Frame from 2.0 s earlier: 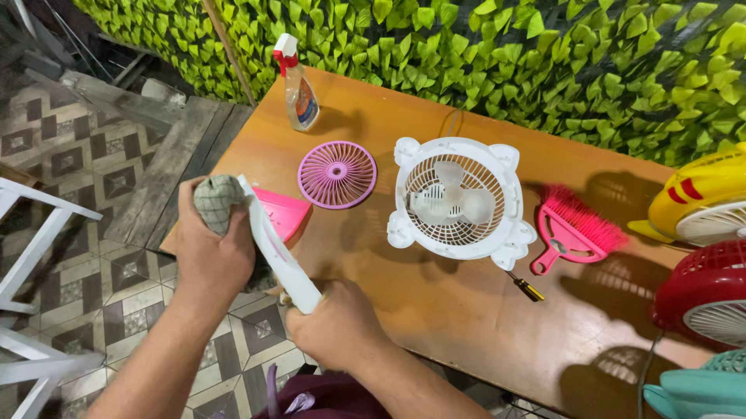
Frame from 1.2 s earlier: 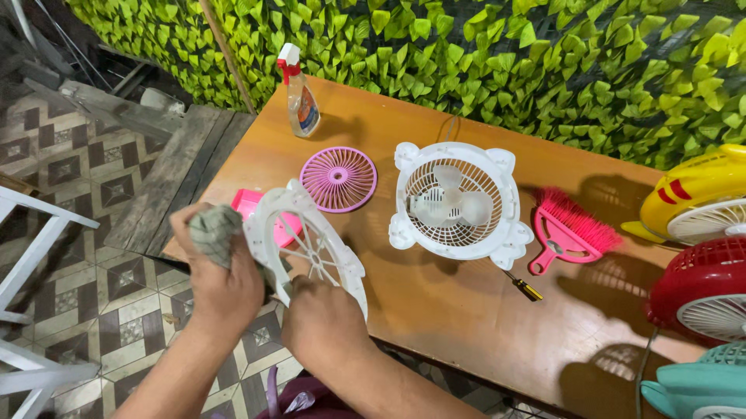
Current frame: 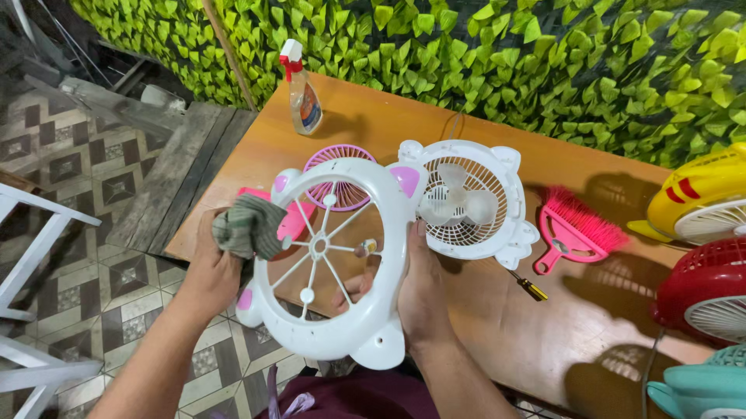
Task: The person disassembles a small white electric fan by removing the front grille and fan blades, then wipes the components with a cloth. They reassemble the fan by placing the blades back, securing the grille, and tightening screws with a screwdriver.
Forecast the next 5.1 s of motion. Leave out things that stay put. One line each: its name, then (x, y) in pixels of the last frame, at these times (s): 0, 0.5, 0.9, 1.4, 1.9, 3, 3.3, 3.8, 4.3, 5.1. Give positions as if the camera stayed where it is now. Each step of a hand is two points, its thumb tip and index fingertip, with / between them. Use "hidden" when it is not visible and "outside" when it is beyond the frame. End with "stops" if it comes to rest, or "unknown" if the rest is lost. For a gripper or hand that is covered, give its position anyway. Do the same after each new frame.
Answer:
white fan front frame with pink ears: (323, 250) (307, 285) (344, 253) (346, 240) (464, 243) (472, 211) (465, 203) (463, 207) (461, 209) (455, 215)
green checked cloth: (248, 227) (289, 240) (308, 258) (279, 282) (306, 261) (311, 278) stops
left hand: (250, 236)/(251, 217) (288, 250)/(284, 223) (307, 298)/(306, 257) (277, 287)/(278, 272) (321, 255)/(290, 239) (417, 214)/(409, 214) (417, 207)/(405, 206) (418, 210)/(405, 216) (418, 202)/(395, 193) (414, 220)/(403, 216)
right hand: (423, 228)/(364, 250) (391, 239)/(339, 267) (422, 226)/(382, 238) (433, 219)/(385, 239) (579, 243)/(521, 242) (553, 189)/(522, 209) (515, 190)/(528, 195) (511, 197)/(524, 207) (517, 201)/(511, 217) (522, 270)/(511, 256)

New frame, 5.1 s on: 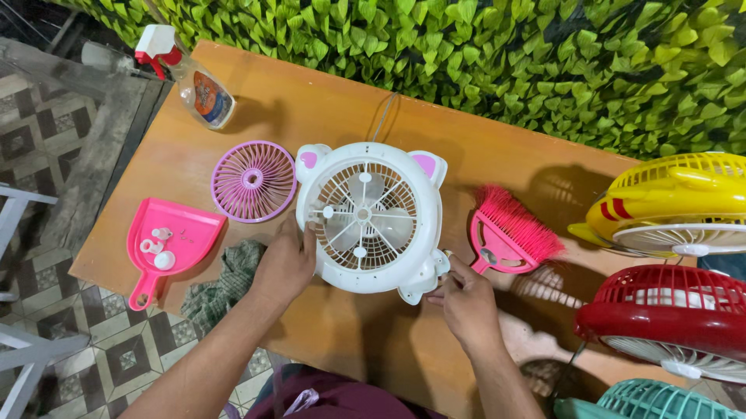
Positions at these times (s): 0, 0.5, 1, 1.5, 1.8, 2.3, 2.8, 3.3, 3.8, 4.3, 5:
left hand: (312, 227)/(305, 221) (312, 225)/(304, 222) (316, 228)/(303, 218) (296, 266)/(310, 263) (310, 270)/(302, 244) (319, 272)/(298, 228) (315, 284)/(297, 234) (313, 276)/(298, 230) (304, 256)/(313, 246) (306, 257)/(312, 261) (248, 317)/(235, 275)
right hand: (441, 274)/(434, 255) (443, 273)/(438, 255) (435, 274)/(431, 256) (436, 274)/(428, 276) (439, 269)/(424, 276) (424, 280)/(448, 260) (431, 286)/(445, 270) (438, 279)/(444, 279) (443, 276)/(434, 283) (437, 276)/(427, 277) (468, 311)/(457, 312)

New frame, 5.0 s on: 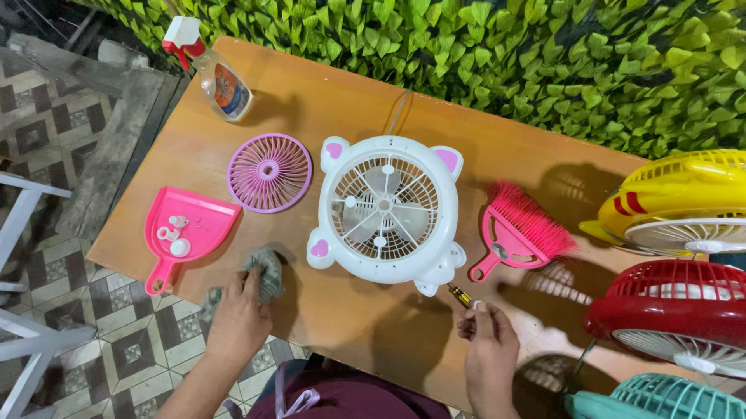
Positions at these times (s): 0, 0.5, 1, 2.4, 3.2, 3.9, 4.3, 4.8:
white fan front frame with pink ears: (386, 207) (386, 207) (386, 207) (358, 242) (357, 231) (347, 222) (373, 223) (378, 215)
green checked cloth: (251, 282) (381, 350) (523, 324) (544, 340) stops
white fan body with rear cage: (386, 213) (386, 213) (386, 213) (358, 248) (357, 238) (348, 227) (374, 226) (378, 218)
left hand: (266, 306)/(254, 264) (372, 381)/(382, 331) (308, 284)/(290, 235) (321, 318)/(340, 323) (288, 272)/(302, 272) (302, 290)/(302, 268) (307, 240)/(306, 223) (305, 279)/(294, 250)
right hand: (483, 306)/(472, 307) (394, 338)/(397, 315) (493, 331)/(554, 324) (467, 244)/(473, 239) (431, 285)/(440, 281) (419, 189)/(446, 169) (425, 247)/(449, 242) (432, 231)/(447, 239)

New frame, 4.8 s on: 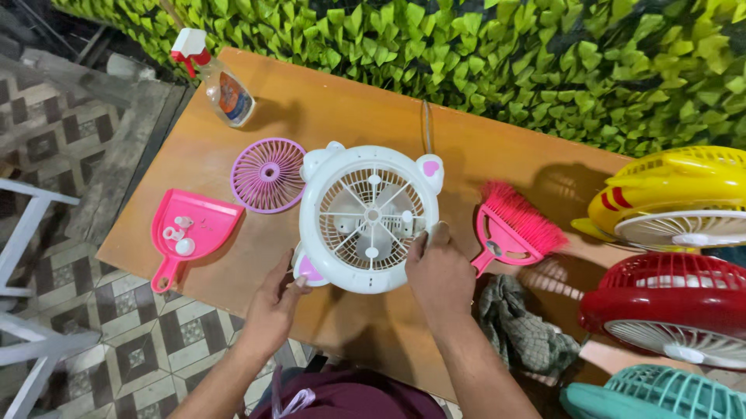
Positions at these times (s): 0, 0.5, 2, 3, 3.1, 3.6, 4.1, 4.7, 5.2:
white fan front frame with pink ears: (371, 218) (370, 216) (365, 221) (365, 219) (366, 220) (369, 215) (361, 203) (355, 292) (353, 297)
white fan body with rear cage: (371, 221) (370, 219) (366, 224) (365, 222) (366, 223) (369, 219) (368, 175) (359, 253) (357, 256)
left hand: (303, 281)/(291, 253) (307, 281)/(293, 253) (295, 270)/(303, 273) (299, 258)/(304, 266) (298, 259)/(304, 258) (316, 197)/(321, 198) (295, 211)/(287, 179) (296, 281)/(299, 251) (290, 288)/(295, 249)
right hand: (422, 233)/(437, 240) (418, 231)/(433, 241) (420, 226)/(426, 237) (414, 206)/(409, 209) (415, 209)/(409, 209) (422, 206)/(418, 206) (430, 232)/(442, 200) (418, 297)/(420, 276) (414, 300)/(417, 281)

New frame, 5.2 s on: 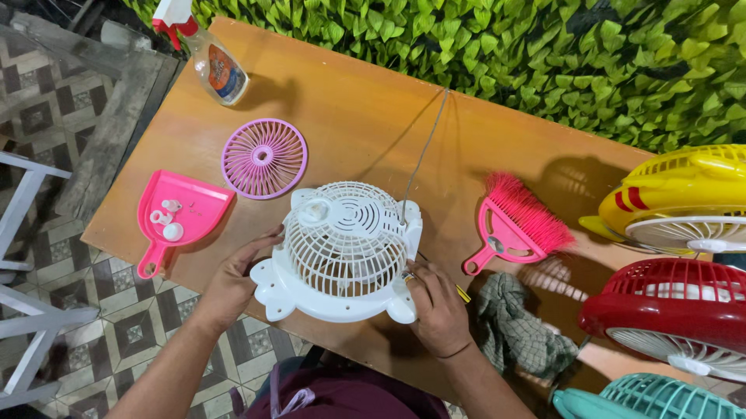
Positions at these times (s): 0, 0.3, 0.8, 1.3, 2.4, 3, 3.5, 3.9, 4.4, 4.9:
white fan front frame with pink ears: (340, 293) (341, 291) (349, 209) (349, 215) (347, 206) (499, 143) (499, 168) (475, 182) stops
white fan body with rear cage: (346, 249) (346, 246) (351, 183) (349, 216) (348, 211) stops
translucent three-blade fan propeller: (351, 211) (351, 211) (351, 211) (351, 211) (351, 211) (351, 211) (351, 211) (351, 211) (337, 202) (338, 200)
small metal pin: hidden hidden (315, 255) hidden hidden (276, 281) (231, 270) hidden hidden hidden
left hand: (276, 279)/(282, 238) (278, 278)/(283, 233) (285, 224)/(277, 206) (287, 189)/(287, 210) (278, 282)/(276, 270) (274, 289)/(269, 285) (232, 268)/(245, 269) (273, 235)/(281, 245) (317, 247)/(312, 240) (331, 260)/(325, 253)
right hand: (405, 297)/(409, 278) (407, 292)/(413, 272) (412, 238)/(429, 204) (404, 193)/(407, 187) (405, 203)/(418, 211) (539, 178)/(543, 195) (534, 202)/(542, 216) (492, 197)/(528, 201) (333, 226)/(365, 189) (340, 217)/(356, 199)

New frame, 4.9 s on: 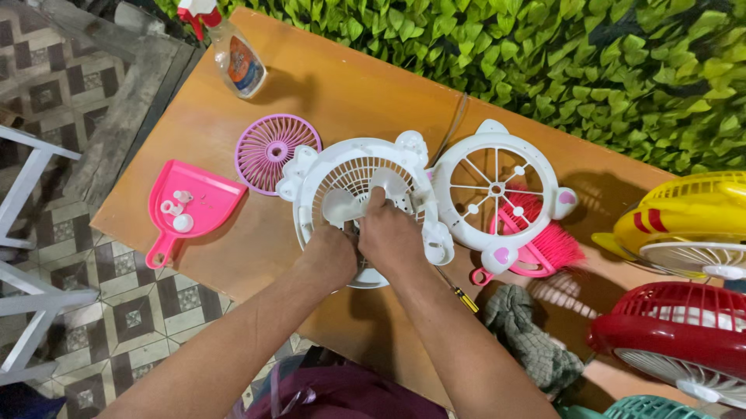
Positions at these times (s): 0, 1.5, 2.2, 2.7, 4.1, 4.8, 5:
white fan body with rear cage: (365, 211) (367, 211) (369, 212) (372, 213) (367, 229) stops
translucent three-blade fan propeller: (365, 203) (371, 201) (368, 201) (373, 203) (437, 316) (430, 324) (430, 324)
left hand: (347, 261)/(341, 254) (342, 239)/(344, 236) (340, 241)/(338, 243) (347, 239)/(351, 238) (368, 248)/(352, 214) (367, 247)/(348, 216) (361, 245)/(348, 218)
right hand: (361, 219)/(379, 202) (363, 219)/(387, 218) (373, 222)/(372, 198) (364, 219)/(382, 209) (459, 303)/(461, 293) (476, 304)/(479, 284) (471, 304)/(478, 289)

